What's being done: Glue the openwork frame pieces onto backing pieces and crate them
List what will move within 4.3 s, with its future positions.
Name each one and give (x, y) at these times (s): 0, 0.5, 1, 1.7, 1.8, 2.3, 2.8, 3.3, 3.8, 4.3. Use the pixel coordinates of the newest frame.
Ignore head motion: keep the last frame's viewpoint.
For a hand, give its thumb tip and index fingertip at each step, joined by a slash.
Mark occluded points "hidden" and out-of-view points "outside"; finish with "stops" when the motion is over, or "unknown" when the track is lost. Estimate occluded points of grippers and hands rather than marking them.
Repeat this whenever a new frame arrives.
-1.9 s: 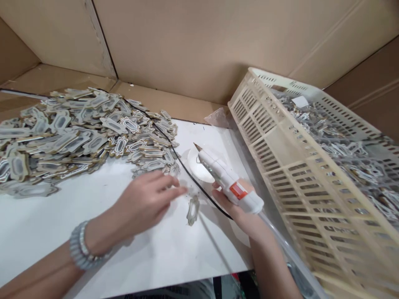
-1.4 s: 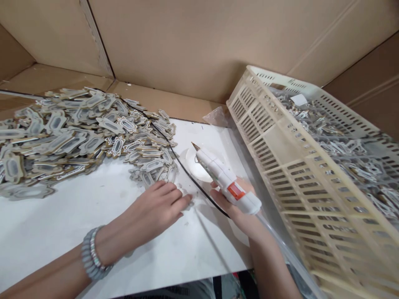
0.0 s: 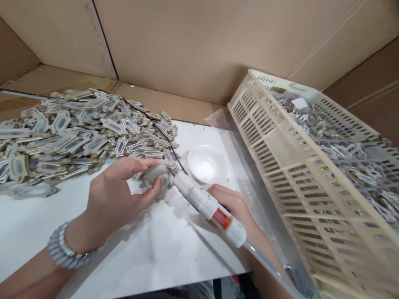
white hot glue gun: (208, 206) (225, 204) (243, 189) (233, 191) (231, 194) (224, 201) (223, 202) (234, 197) (257, 184) (226, 210)
frame piece with translucent backing: (156, 174) (158, 171) (181, 198) (194, 211) (193, 213) (191, 217) (189, 218) (191, 222) (177, 188) (162, 172)
left hand: (159, 172)/(157, 167) (157, 174)/(145, 161) (176, 203)/(172, 181) (180, 202)/(176, 191) (180, 205)/(176, 193) (190, 214)/(176, 195) (190, 223)/(181, 202) (188, 209)/(186, 212) (177, 192)/(183, 181) (162, 174)/(169, 168)
right hand: (203, 210)/(208, 218) (206, 208)/(214, 216) (200, 202)/(202, 197) (195, 219)/(202, 209) (195, 219)/(205, 210) (190, 225)/(202, 211) (188, 228)/(200, 212) (194, 229)/(200, 217) (221, 207)/(216, 199) (196, 222)/(201, 214)

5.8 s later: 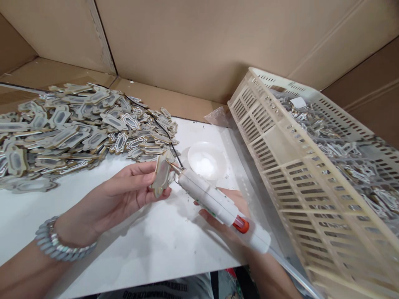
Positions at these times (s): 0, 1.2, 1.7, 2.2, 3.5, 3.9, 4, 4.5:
white hot glue gun: (217, 206) (236, 194) (222, 212) (216, 211) (219, 209) (216, 203) (216, 200) (241, 170)
frame piece with translucent backing: (162, 174) (163, 172) (143, 159) (147, 168) (145, 167) (144, 162) (144, 164) (144, 149)
left hand: (163, 176)/(169, 169) (166, 175)/(172, 165) (152, 170)/(151, 151) (154, 172)/(157, 155) (154, 173)/(154, 159) (152, 169)/(148, 155) (151, 170)/(145, 157) (148, 150)/(145, 145)
right hand: (200, 210)/(198, 210) (207, 202)/(213, 209) (202, 218)/(198, 217) (199, 218)/(197, 216) (202, 212)/(202, 216) (203, 210)/(204, 215) (203, 207)/(204, 212) (218, 186)/(216, 187)

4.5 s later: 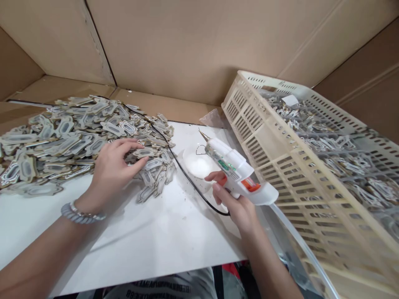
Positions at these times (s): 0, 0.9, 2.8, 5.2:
white hot glue gun: (236, 169) (243, 184) (240, 181) (240, 181)
frame piece with translucent backing: (142, 153) (127, 146) hidden hidden
left hand: (146, 154)/(144, 149) (138, 146)/(133, 135) unknown
right hand: (210, 183)/(209, 184) (238, 180)/(239, 180) (394, 194)/(389, 196) (341, 203)/(313, 185)

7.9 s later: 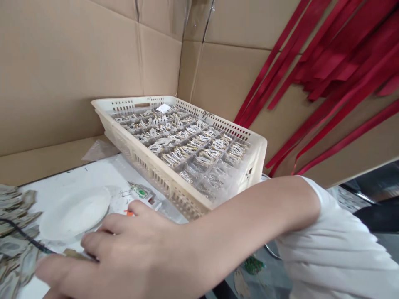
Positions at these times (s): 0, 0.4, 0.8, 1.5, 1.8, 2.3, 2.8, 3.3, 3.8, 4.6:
bunch of openwork frames: (78, 257) (50, 294) outside outside outside outside outside outside outside outside
right hand: (77, 297)/(54, 285) (187, 164)/(185, 167) (189, 182)/(188, 182) outside outside outside outside outside outside outside

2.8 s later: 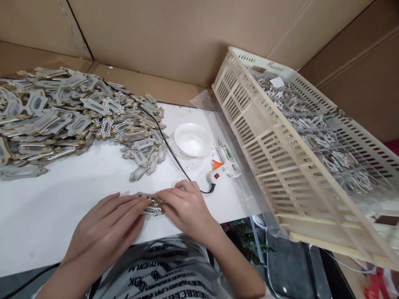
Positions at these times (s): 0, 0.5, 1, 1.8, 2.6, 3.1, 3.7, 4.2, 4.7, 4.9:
bunch of openwork frames: (152, 205) (147, 213) (143, 212) (169, 189) hidden hidden hidden hidden hidden hidden
pile of backed frame pieces: (75, 115) (75, 115) (75, 115) (75, 115) (60, 120) (60, 119) (55, 110) (53, 110) (62, 118) (62, 118)
left hand: (138, 216)/(153, 202) (137, 224)/(149, 208) (131, 227)/(142, 215) (158, 196)/(165, 190) (164, 165)/(167, 165) (153, 157)/(166, 159) (145, 142)/(156, 142) (146, 142)/(156, 141) (109, 167)/(114, 164) (102, 199)/(102, 190)
right hand: (162, 202)/(156, 198) (158, 205)/(152, 196) (156, 202)/(156, 194) (172, 191)/(176, 187) (178, 194)/(176, 187) (177, 198)/(172, 191) (178, 197)/(172, 191) (177, 197)/(172, 190) (156, 225)/(158, 211) (152, 227)/(154, 214)

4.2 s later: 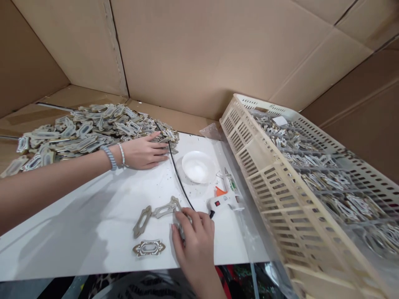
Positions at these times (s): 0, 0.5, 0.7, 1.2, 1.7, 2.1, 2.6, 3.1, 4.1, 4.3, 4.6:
white and gold openwork frame: (149, 248) (150, 249) (150, 248) (160, 236) (161, 235) (156, 235) stops
translucent backing piece: hidden hidden (115, 210) (113, 209) (115, 209) (125, 212) (113, 202) (113, 205) (110, 213) (109, 215) (109, 216)
pile of backed frame pieces: (97, 133) (103, 141) stops
left hand: (159, 163)/(167, 163) (127, 184)/(130, 180) (114, 212)/(115, 203) (113, 217)/(115, 215) (107, 212)/(110, 211) (123, 214)/(120, 210) (107, 202)/(108, 195) (111, 205)/(111, 196) (119, 213)/(115, 202) (115, 215)/(111, 204) (114, 216)/(106, 204)
right hand: (179, 222)/(175, 214) (154, 250)/(159, 234) (150, 252)/(154, 238) (159, 238)/(162, 230) (168, 234)/(163, 235) (154, 232)/(152, 227) (171, 212)/(164, 209) (163, 210)/(152, 207) (143, 214)/(147, 221) (141, 223)/(145, 229) (143, 220)/(147, 225)

